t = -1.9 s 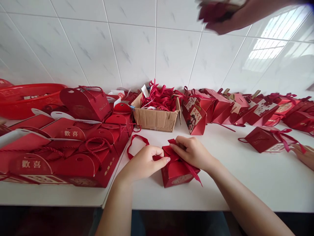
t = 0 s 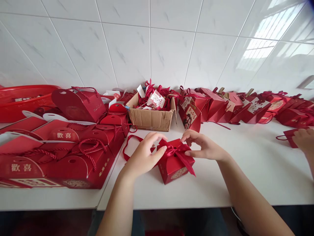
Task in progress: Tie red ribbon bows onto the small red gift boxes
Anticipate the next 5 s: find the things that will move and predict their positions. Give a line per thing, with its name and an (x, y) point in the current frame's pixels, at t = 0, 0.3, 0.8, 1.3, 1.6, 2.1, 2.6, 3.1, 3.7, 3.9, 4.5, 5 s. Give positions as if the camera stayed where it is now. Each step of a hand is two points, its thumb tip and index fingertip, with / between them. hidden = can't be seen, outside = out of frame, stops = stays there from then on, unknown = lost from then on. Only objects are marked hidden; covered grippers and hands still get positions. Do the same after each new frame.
small red gift box: (175, 164) (175, 164) (176, 164) (176, 164) (176, 164) (176, 166) (174, 165) (174, 165) (212, 142) (227, 132) stops
red satin ribbon: (173, 151) (174, 151) (176, 151) (176, 149) (177, 151) (177, 152) (174, 152) (174, 152) (215, 133) (231, 124) stops
left hand: (164, 146)/(166, 142) (169, 145)/(164, 150) (174, 144)/(165, 151) (176, 144)/(166, 152) (179, 149)/(175, 152) (177, 151)/(174, 152) (164, 133)/(165, 141) (149, 129)/(154, 139) (156, 132)/(157, 141) (160, 137)/(159, 145) (126, 143)/(123, 146) (102, 103)/(85, 92)
right hand: (186, 153)/(184, 144) (184, 156)/(190, 151) (183, 142)/(191, 151) (183, 142)/(192, 151) (183, 141)/(192, 150) (181, 143)/(192, 148) (187, 132)/(184, 139) (187, 174)/(197, 151) (204, 167)/(221, 157) (205, 168)/(217, 159) (207, 171)/(215, 161) (205, 169)/(215, 160)

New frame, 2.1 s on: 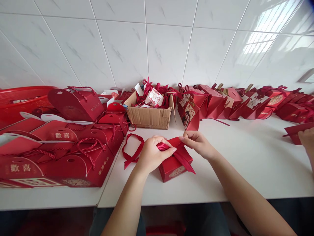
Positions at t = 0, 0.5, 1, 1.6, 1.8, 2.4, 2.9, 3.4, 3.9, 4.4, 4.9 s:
small red gift box: (174, 163) (173, 162) (173, 162) (211, 139) (226, 128) stops
red satin ribbon: (175, 149) (173, 149) (173, 149) (213, 130) (229, 120) stops
red gift box with rope handles: (76, 105) (76, 105) (76, 105) (76, 105) (76, 105) (76, 105) (75, 105) (132, 106) (171, 152) (168, 152) (172, 147)
red satin ribbon: (132, 149) (132, 149) (132, 149) (132, 149) (132, 149) (132, 149) (132, 149) (132, 149) (132, 149) (132, 149) (128, 156)
left hand: (176, 149)/(172, 150) (162, 130)/(163, 139) (147, 127)/(152, 137) (154, 130)/(155, 139) (158, 134)/(158, 143) (123, 142)/(121, 144) (97, 102)/(81, 91) (132, 123)/(94, 77) (180, 170)/(162, 143) (166, 164)/(161, 156) (134, 161)/(136, 155)
right hand: (179, 140)/(190, 145) (185, 130)/(182, 136) (186, 170)/(196, 148) (203, 163)/(220, 153) (204, 165)/(216, 155) (207, 167)/(214, 157) (205, 165)/(214, 157) (205, 167)/(214, 157) (204, 166)/(214, 156) (206, 151)/(204, 144) (173, 147)/(175, 134)

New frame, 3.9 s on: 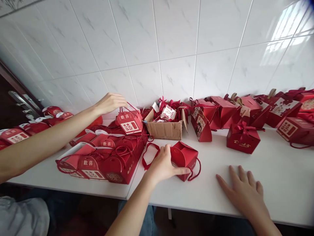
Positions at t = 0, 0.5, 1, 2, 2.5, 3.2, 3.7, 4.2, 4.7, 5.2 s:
red gift box with rope handles: (184, 159) (181, 160) (184, 154) (182, 153) (182, 151) (182, 151) (182, 149) (182, 149) (173, 156) (170, 159)
red satin ribbon: (149, 155) (149, 155) (148, 157) (162, 145) (164, 139) (170, 141) (176, 123) (173, 124) (162, 133) (163, 138)
left hand: (189, 173)/(174, 150) (178, 168)/(175, 162) (153, 165)/(155, 160) (169, 148)/(167, 150) (174, 147)/(172, 149) (178, 147)/(177, 147) (171, 130)/(175, 127) (167, 132)/(170, 137) (171, 138)/(172, 146) (173, 141)/(177, 147)
right hand: (220, 176)/(232, 167) (215, 159)/(216, 153) (183, 153)/(186, 143) (193, 146)/(193, 139) (187, 151)/(184, 146) (185, 144)/(182, 145) (191, 116)/(189, 122) (187, 145)/(189, 138) (181, 150)/(188, 154) (178, 151)/(186, 154)

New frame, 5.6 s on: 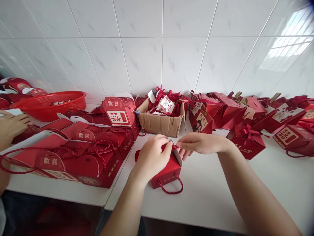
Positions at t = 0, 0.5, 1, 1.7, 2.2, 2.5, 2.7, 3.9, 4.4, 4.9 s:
red satin ribbon: (168, 146) (173, 149) (180, 140) (192, 136) (194, 136) (185, 146) (183, 147) (168, 149) (166, 151) (188, 144)
left hand: (171, 141)/(173, 150) (169, 135)/(169, 145) (173, 141)/(175, 137) (160, 151)/(152, 150) (157, 142)/(150, 139) (139, 135)/(136, 132) (135, 139)/(133, 131) (115, 159)/(117, 166) unknown
right hand: (175, 148)/(180, 157) (180, 143)/(182, 150) (187, 126)/(189, 133) (236, 98)/(237, 103) (260, 92)/(260, 95) (272, 90)/(272, 94) (278, 90)/(276, 94) (214, 114)/(219, 119) (240, 104)/(240, 102) (268, 92)/(284, 71)

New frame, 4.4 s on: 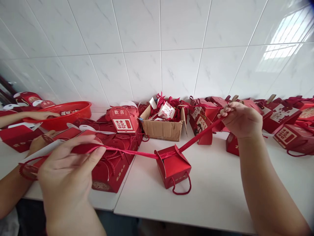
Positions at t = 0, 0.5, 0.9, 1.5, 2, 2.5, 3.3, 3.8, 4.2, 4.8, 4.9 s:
red satin ribbon: (169, 154) (188, 147) (202, 142) (199, 140) (200, 141) (201, 142) (203, 143) (205, 142) stops
right hand: (234, 109)/(234, 107) (253, 99)/(265, 81) (242, 96)/(249, 86) (232, 97)/(245, 86) (230, 96)/(235, 91) (238, 94)/(240, 93) (252, 91)/(260, 89) (247, 92)/(253, 90) (249, 91)/(255, 90) stops

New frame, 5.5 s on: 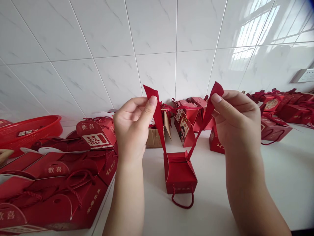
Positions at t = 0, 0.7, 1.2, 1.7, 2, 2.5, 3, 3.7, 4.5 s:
red satin ribbon: (178, 159) (182, 115) (182, 118) (184, 128) (181, 132) (180, 133) (178, 132) (181, 125) (182, 159)
left hand: (157, 99)/(155, 103) (188, 117)/(173, 96) (188, 119)/(180, 112) (180, 125)/(183, 129) (179, 127)/(179, 136) (171, 132)/(181, 134) (173, 131)/(177, 130) (169, 125)/(177, 117) (144, 154)/(138, 152)
right hand: (213, 98)/(219, 97) (189, 108)/(187, 119) (186, 109)/(183, 123) (192, 119)/(185, 132) (187, 134)/(199, 146) (186, 130)/(202, 139) (184, 128)/(203, 138) (190, 123)/(201, 138) (225, 157)/(223, 167)

